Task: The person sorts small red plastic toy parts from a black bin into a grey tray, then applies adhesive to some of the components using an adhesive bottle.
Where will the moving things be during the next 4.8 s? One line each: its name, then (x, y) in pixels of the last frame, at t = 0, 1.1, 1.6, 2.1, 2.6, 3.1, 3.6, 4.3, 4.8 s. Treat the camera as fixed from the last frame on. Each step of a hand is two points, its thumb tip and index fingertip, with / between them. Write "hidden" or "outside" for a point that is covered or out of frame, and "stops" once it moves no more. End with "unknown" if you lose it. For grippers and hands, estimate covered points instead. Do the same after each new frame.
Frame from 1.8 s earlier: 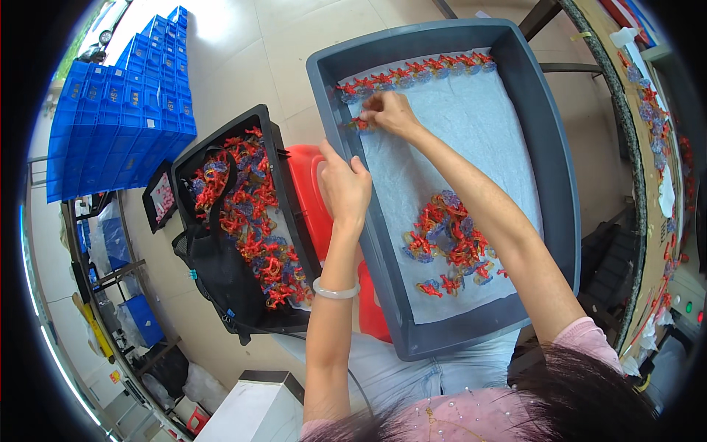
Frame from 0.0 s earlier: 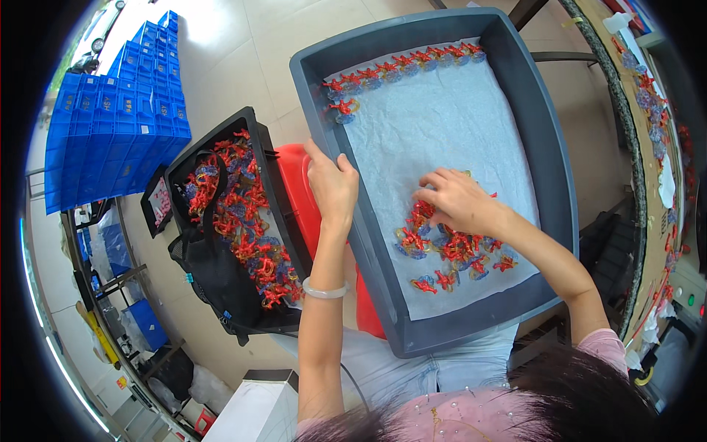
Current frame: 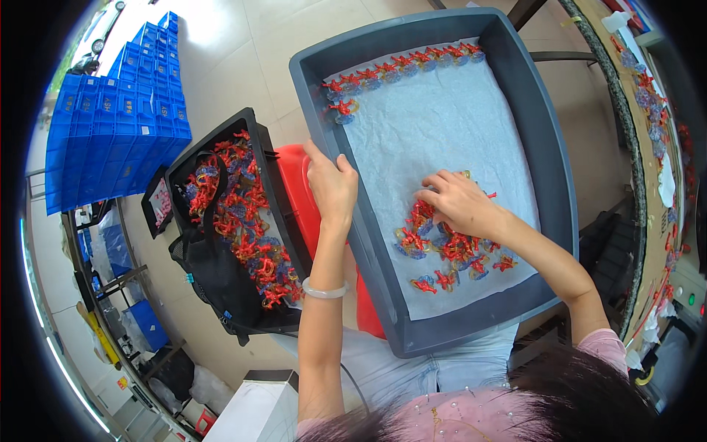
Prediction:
red toy figure on blue base: hidden (416, 150) (406, 140) (363, 101) (359, 105) (366, 103) stops
red toy figure on blue base: hidden (454, 133) (460, 134) (389, 99) (378, 98) stops
red toy figure on blue base: hidden hidden hidden hidden hidden (420, 214) (432, 139) (399, 94) (403, 92)
red toy figure on blue base: hidden hidden hidden hidden hidden hidden (427, 211) (408, 151) (405, 114)
left hand: (339, 158)/(313, 144) (415, 162)/(408, 141) (404, 160)/(392, 138) (358, 110)/(359, 103) (360, 116)/(359, 106) (397, 212)/(394, 193) (422, 228)/(412, 207) (396, 163)/(397, 151) (403, 133)/(396, 125)
right hand: (435, 210)/(421, 195) (461, 127)/(455, 134) (467, 144)/(460, 136) (402, 108)/(392, 103) (390, 108)/(381, 103) (419, 188)/(409, 168) (437, 160)/(439, 151) (414, 98)/(407, 94) (428, 99)/(425, 91)

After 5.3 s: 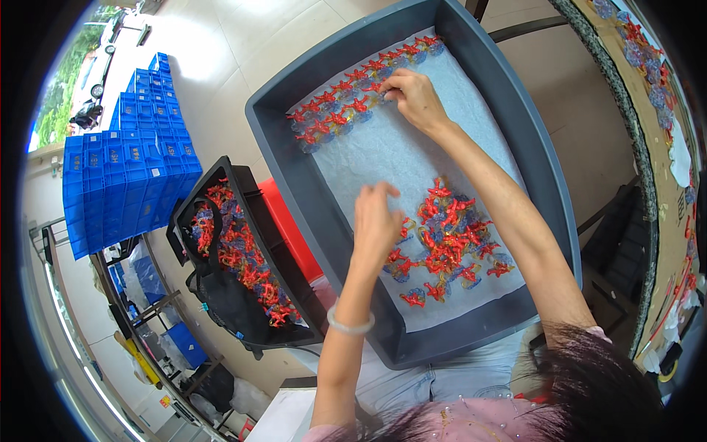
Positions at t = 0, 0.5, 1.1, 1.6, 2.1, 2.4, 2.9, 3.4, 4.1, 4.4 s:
red toy figure on blue base: (404, 230) (388, 203) (411, 95) (389, 86) (394, 90) stops
red toy figure on blue base: hidden hidden (407, 267) (404, 265) (391, 187) (414, 164) (418, 136) (408, 78) stops
red toy figure on blue base: hidden hidden hidden (385, 255) (374, 176) (384, 163) (383, 164) (381, 160) (437, 75) (430, 69)
left hand: (395, 210)/(390, 189) (397, 214)/(387, 191) (398, 230)/(381, 204) (394, 282)/(390, 260) (400, 211)/(385, 189) (405, 192)/(393, 163) (386, 182)/(384, 170) (384, 177)/(384, 168) (420, 128)/(412, 105) (415, 219)/(418, 197)
right hand: (392, 93)/(384, 89) (406, 128)/(394, 117) (418, 106)/(414, 99) (400, 94)/(397, 87) (405, 166)/(395, 151) (422, 166)/(415, 150) (431, 146)/(425, 140) (428, 87)/(414, 81) (446, 86)/(442, 76) (441, 76)/(438, 66)

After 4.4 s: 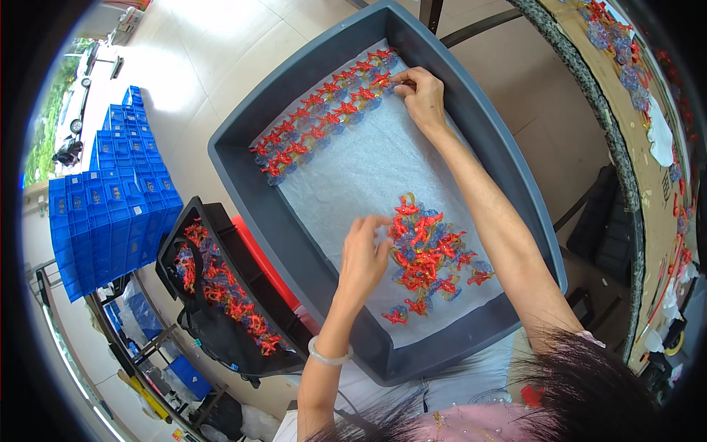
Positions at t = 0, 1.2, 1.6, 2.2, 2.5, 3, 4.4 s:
red toy figure on blue base: hidden hidden hidden hidden (393, 125) (404, 127) (399, 75)
red toy figure on blue base: hidden hidden hidden (394, 215) (362, 175) (362, 175) (368, 169)
left hand: (386, 239)/(386, 218) (396, 248)/(390, 231) (397, 248)/(394, 230) (398, 255)/(392, 243) (398, 255)/(395, 243) (351, 228)/(348, 208) (379, 180)/(374, 171)
right hand: (399, 88)/(395, 79) (395, 100)/(390, 100) (416, 188)/(407, 171) (402, 205)/(397, 200) (402, 146)/(397, 138) (429, 128)/(407, 113) (413, 74)/(412, 71)

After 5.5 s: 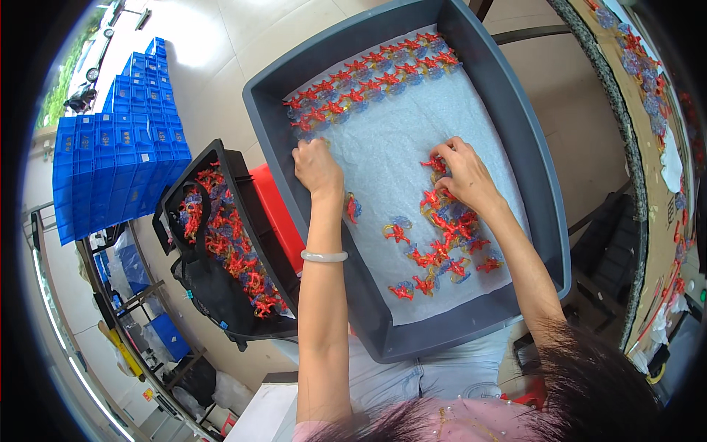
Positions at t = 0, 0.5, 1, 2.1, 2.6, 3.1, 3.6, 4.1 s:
red toy figure on blue base: (436, 165) (424, 150) (350, 146) (330, 140) stops
red toy figure on blue base: (352, 207) (352, 207) hidden (359, 171) (346, 132) stops
red toy figure on blue base: (397, 231) (397, 231) (397, 231) (397, 231) (397, 231) (406, 229) (404, 232) (390, 214)
red toy figure on blue base: hidden hidden hidden hidden hidden hidden (445, 193) (438, 153)
left hand: (317, 151)/(318, 150) (330, 197)/(333, 177) (357, 213)/(359, 201) (353, 167)/(350, 144) (390, 212)/(385, 193) (399, 239)/(400, 215) (393, 231)/(398, 211) (379, 216)/(377, 195)
right hand: (441, 181)/(437, 156) (434, 157)/(433, 150) (375, 152)/(364, 149) (382, 171)/(368, 159) (370, 133)/(367, 129) (391, 141)/(387, 132) (454, 197)/(443, 182) (442, 158)/(439, 141)

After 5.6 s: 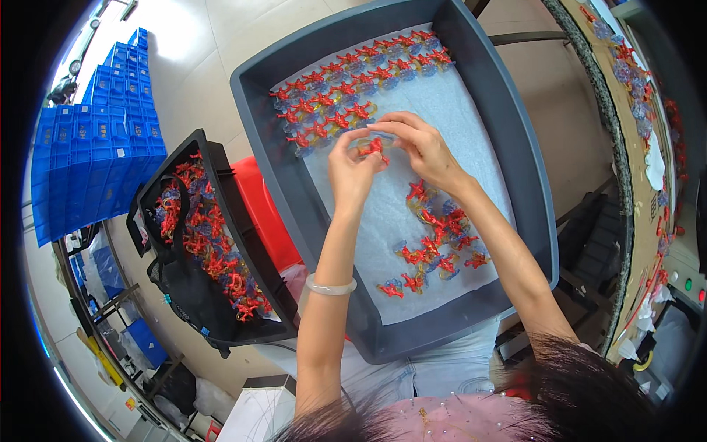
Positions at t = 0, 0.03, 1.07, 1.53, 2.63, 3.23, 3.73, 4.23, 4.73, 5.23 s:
red toy figure on blue base: (373, 149) (378, 147) (384, 103) stops
red toy figure on blue base: (418, 194) (418, 194) (418, 194) (418, 194) (428, 119) (614, 72) hidden hidden hidden hidden
red toy figure on blue base: hidden hidden hidden hidden (437, 223) (427, 223) (427, 177) (409, 173) (435, 147) (407, 100)
left hand: (375, 151)/(356, 135) (377, 152)/(360, 134) (411, 216)/(406, 197) (403, 220)/(396, 197) (438, 232)/(439, 215) (423, 227)/(426, 215) (416, 175)/(421, 170) (403, 161)/(399, 167) (407, 200)/(403, 188) (414, 255)/(414, 236)
right hand: (405, 139)/(382, 125) (409, 140)/(384, 128) (397, 111)/(395, 105) (436, 170)/(430, 159) (444, 133)/(439, 126) (609, 97)/(609, 87) (540, 144)/(534, 118) (420, 193)/(416, 178) (449, 159)/(450, 140) (422, 106)/(420, 100)

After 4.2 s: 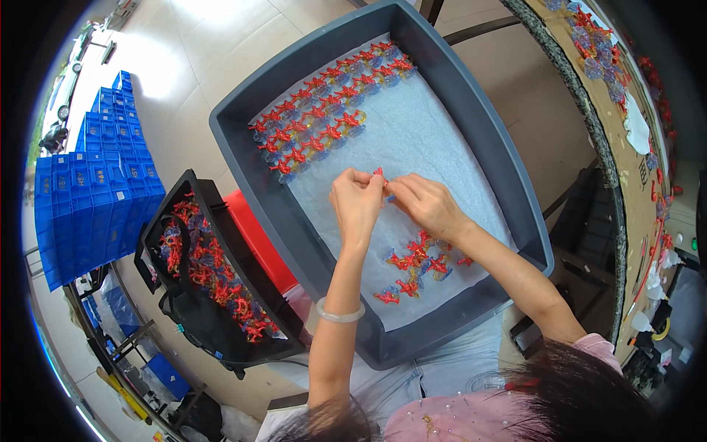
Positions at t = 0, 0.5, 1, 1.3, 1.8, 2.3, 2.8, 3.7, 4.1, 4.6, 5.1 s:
red toy figure on blue base: (382, 185) (407, 154) (373, 113) stops
red toy figure on blue base: hidden hidden hidden (397, 259) (369, 190) (366, 192) (370, 187) (375, 188) (391, 195) (399, 192) (407, 183)
red toy figure on blue base: hidden hidden (439, 213) (439, 213) (434, 212) (415, 173) (400, 165) (386, 103) stops
left hand: (377, 174)/(374, 179) (388, 209)/(384, 198) (404, 261)/(401, 242) (394, 264)/(397, 251) (372, 221)/(365, 186) (361, 212)/(353, 193) (375, 208)/(361, 188) (364, 204)/(368, 182) (395, 212)/(377, 195) (417, 215)/(379, 195) (416, 208)/(375, 190)
right hand: (397, 202)/(389, 188) (424, 163)/(421, 144) (390, 116)/(386, 111) (389, 116)/(383, 109) (441, 208)/(430, 200) (438, 179)/(437, 172) (415, 175)/(409, 167) (413, 116)/(413, 108) (402, 217)/(401, 204) (411, 206)/(407, 194) (411, 205)/(402, 190)

